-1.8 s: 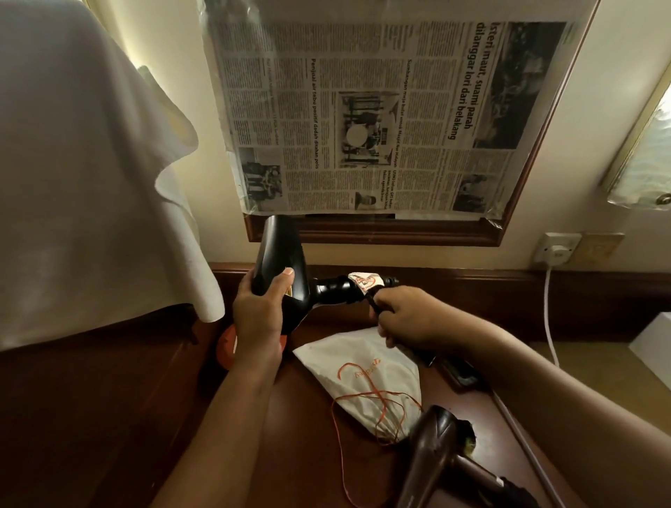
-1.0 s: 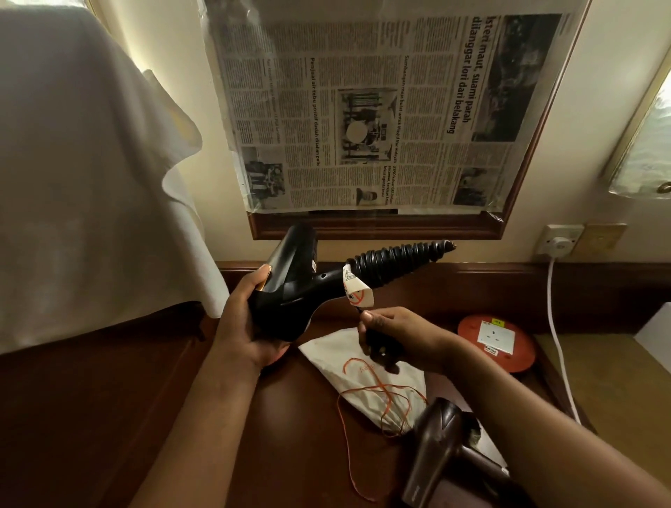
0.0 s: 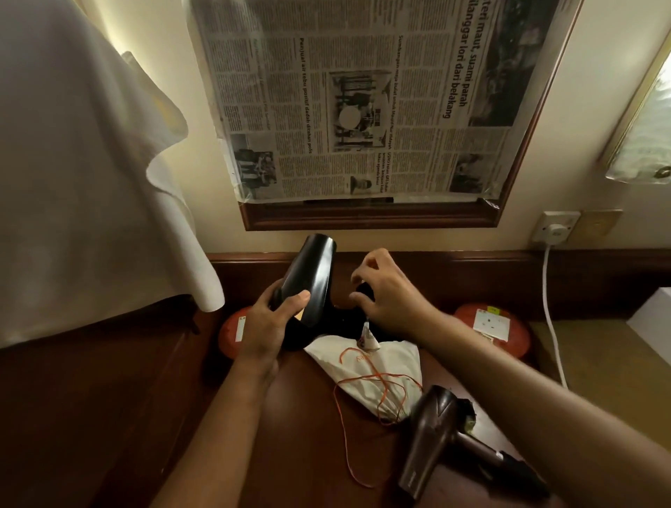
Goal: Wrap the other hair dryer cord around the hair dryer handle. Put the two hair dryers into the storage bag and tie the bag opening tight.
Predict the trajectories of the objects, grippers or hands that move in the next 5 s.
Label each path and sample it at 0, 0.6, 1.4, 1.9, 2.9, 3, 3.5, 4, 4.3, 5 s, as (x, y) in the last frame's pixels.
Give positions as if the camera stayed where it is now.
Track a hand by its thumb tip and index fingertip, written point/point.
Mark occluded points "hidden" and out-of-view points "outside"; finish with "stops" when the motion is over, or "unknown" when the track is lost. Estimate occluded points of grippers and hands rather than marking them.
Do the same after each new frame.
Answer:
black hair dryer: (315, 306) (301, 380) (271, 417) (268, 423) (277, 422) stops
white drawstring storage bag: (372, 372) (372, 372) (372, 372) (372, 372) (372, 372) (372, 372) (390, 299) (379, 276) (366, 252) (330, 274)
left hand: (311, 294)/(299, 281) (296, 362)/(290, 352) (265, 408)/(265, 404) (260, 412)/(245, 407) (354, 405)/(353, 387) (372, 407)/(369, 388) (394, 419)/(385, 399) (371, 386)/(368, 382) (330, 353)/(328, 348) (334, 391)/(339, 385)
right hand: (351, 297)/(351, 281) (350, 364)/(343, 345) (308, 402)/(314, 386) (305, 414)/(311, 406) (394, 402)/(395, 388) (409, 403)/(409, 388) (400, 410)/(401, 399) (390, 380)/(392, 367) (382, 349)/(384, 340) (370, 387)/(374, 376)

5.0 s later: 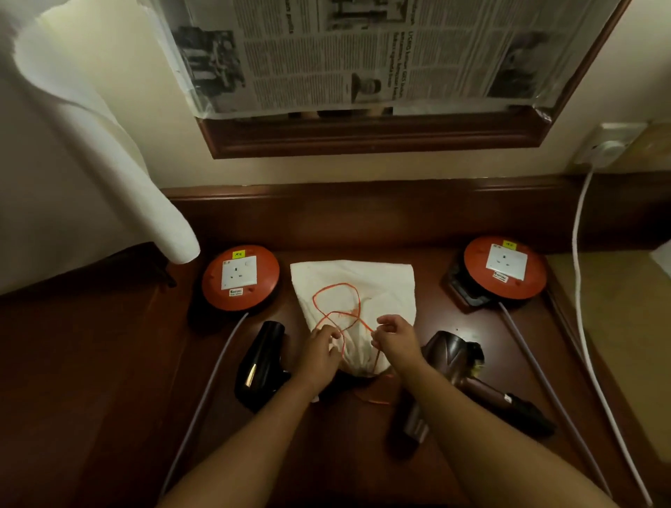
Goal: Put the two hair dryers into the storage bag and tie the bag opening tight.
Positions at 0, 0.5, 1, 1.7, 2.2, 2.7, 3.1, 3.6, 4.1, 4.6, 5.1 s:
white drawstring storage bag: (354, 304) (354, 311) (364, 301) (366, 301) (365, 293) (364, 307) (356, 330) (337, 309) (347, 305) (361, 308) (363, 277)
left hand: (336, 345)/(341, 338) (331, 357)/(329, 340) (373, 368)/(380, 338) (365, 368)/(374, 375) (386, 357)/(387, 337) (349, 281)/(350, 275) (337, 310)/(341, 306) (304, 288)/(307, 284) (324, 287)/(326, 282) (343, 293)/(346, 288) (368, 219)/(357, 206)
right hand: (376, 338)/(378, 325) (410, 327)/(409, 320) (443, 321)/(436, 315) (416, 336)/(411, 318) (402, 353)/(403, 345) (368, 288)/(372, 285) (393, 382)/(390, 388) (376, 367)/(362, 367) (466, 319)/(453, 312) (421, 298)/(420, 277) (377, 222)/(382, 221)

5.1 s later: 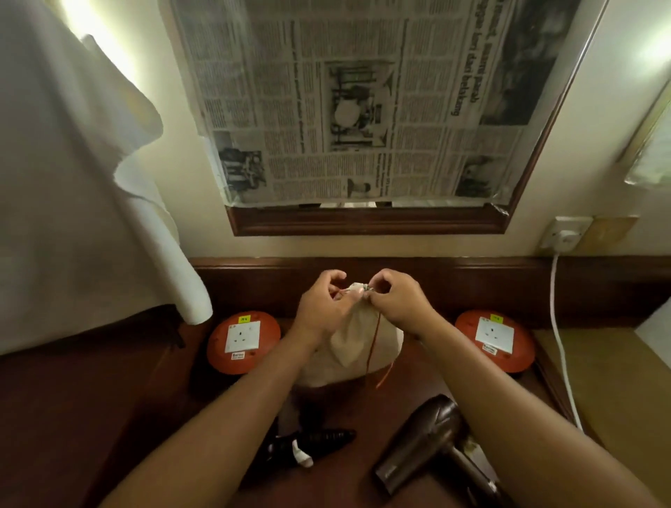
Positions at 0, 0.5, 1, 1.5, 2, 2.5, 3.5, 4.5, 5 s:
white drawstring storage bag: (354, 340) (357, 286) (354, 258) (361, 271) (368, 274) (362, 285) (364, 283) (368, 318) (323, 306)
left hand: (357, 288)/(349, 278) (365, 195)/(364, 211) (353, 145)/(351, 156) (352, 172)/(342, 176) (356, 188)/(356, 190) (343, 199)/(342, 202) (343, 212)/(347, 224) (326, 242)/(333, 257) (288, 227)/(302, 238)
right hand: (365, 291)/(369, 291) (366, 200)/(370, 204) (359, 151)/(372, 164) (386, 169)/(389, 176) (393, 184)/(394, 191) (400, 198)/(398, 203) (398, 235)/(387, 215) (376, 266)/(374, 234) (380, 261)/(378, 262)

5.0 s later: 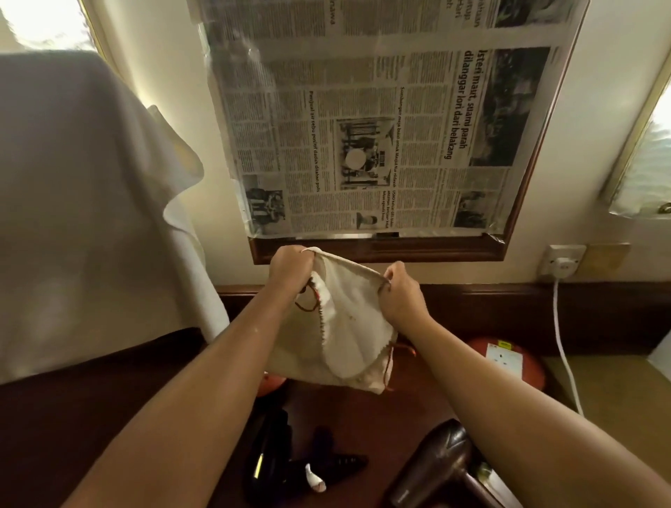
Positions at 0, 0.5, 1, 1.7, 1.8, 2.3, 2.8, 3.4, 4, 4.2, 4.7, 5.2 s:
brown metallic hair dryer: (442, 459) (442, 459) (442, 459) (442, 459) (442, 459) (442, 459) (442, 459) (442, 459) (462, 454) (467, 453) (472, 447) (490, 456)
white drawstring storage bag: (335, 325) (357, 331) (371, 352) (368, 354) (371, 353) (374, 329) (366, 394) (367, 397) (364, 402) stops
left hand: (304, 254)/(317, 263) (276, 290)/(287, 291) (292, 323)/(304, 317) (290, 321)/(298, 321) (299, 318)/(305, 316) (294, 302)/(300, 292) (294, 420)/(304, 412) (351, 437)/(358, 423) (428, 494)/(406, 452) (426, 491)/(400, 457) (423, 483)/(403, 454) (432, 490)/(417, 458)
right hand: (386, 284)/(384, 284) (438, 304)/(429, 302) (439, 304)/(429, 297) (448, 312)/(432, 307) (446, 310)/(430, 302) (446, 296)/(436, 288) (433, 427)/(424, 416) (461, 446)/(451, 429) (502, 506)/(509, 496) outside (499, 499)/outside outside

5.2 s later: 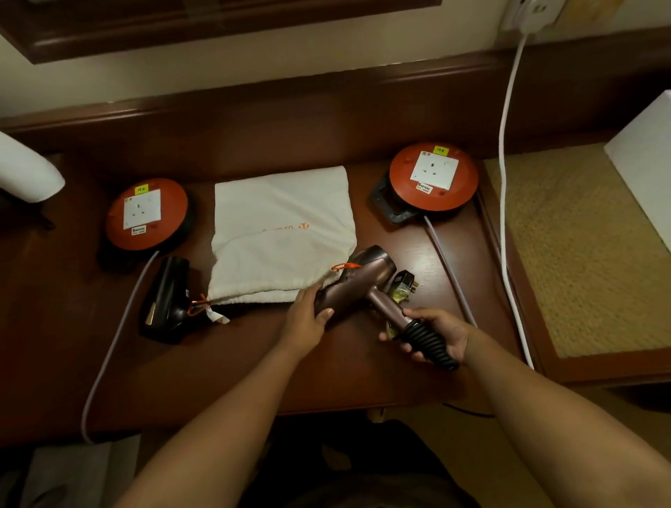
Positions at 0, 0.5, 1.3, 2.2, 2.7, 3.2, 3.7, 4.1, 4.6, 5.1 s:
brown metallic hair dryer: (365, 284) (395, 269) (297, 263) (195, 313) (169, 330) (165, 314) (188, 289) (259, 270) (302, 264) (301, 267)
white drawstring storage bag: (283, 235) (283, 235) (283, 235) (281, 228) (282, 224) (274, 231) (268, 233) (290, 225) (314, 227) (306, 225)
left hand: (330, 309)/(320, 283) (330, 308)/(321, 282) (240, 315)/(245, 298) (218, 260)/(214, 271) (213, 239)/(211, 255) (202, 240)/(213, 240) (192, 248)/(204, 244) (241, 244)/(250, 237) (257, 258)/(264, 247) (230, 285)/(242, 253)
right hand: (399, 318)/(383, 319) (430, 312)/(422, 312) (360, 311)/(363, 279) (290, 350)/(282, 306) (279, 359)/(275, 297) (270, 332)/(268, 284) (274, 307)/(276, 267) (319, 287)/(330, 266) (330, 290)/(339, 260) (318, 291)/(334, 268)

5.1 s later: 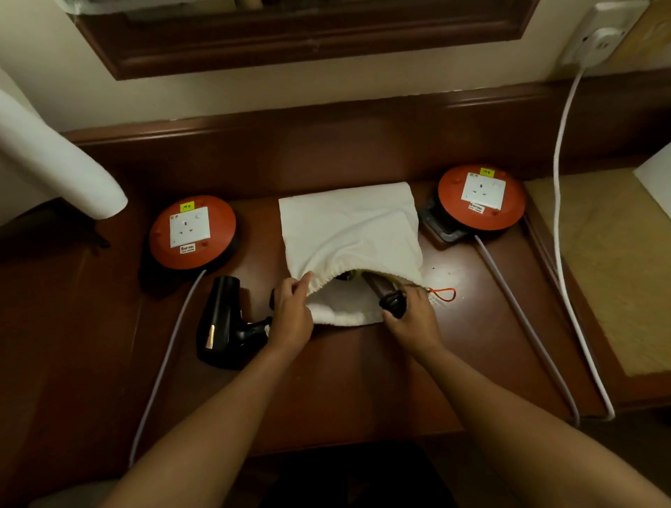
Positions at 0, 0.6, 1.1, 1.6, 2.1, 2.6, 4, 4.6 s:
brown metallic hair dryer: (380, 287) (386, 300) (395, 298) (406, 301) hidden hidden hidden hidden
white drawstring storage bag: (352, 243) (349, 244) (350, 242) (353, 244) (352, 241) (354, 241) (367, 241) (354, 253)
left hand: (295, 305)/(306, 272) (345, 322)/(351, 284) (363, 305)/(368, 275) (354, 299)/(364, 297) (340, 307)/(347, 290) (322, 313)/(334, 289) (299, 287)/(290, 266) (226, 328)/(199, 316)
right hand: (385, 311)/(398, 287) (397, 326)/(401, 300) (406, 313)/(406, 298) (400, 304)/(414, 276) (400, 303)/(414, 297) (397, 285)/(400, 267) (352, 282)/(353, 253) (268, 331)/(270, 282)

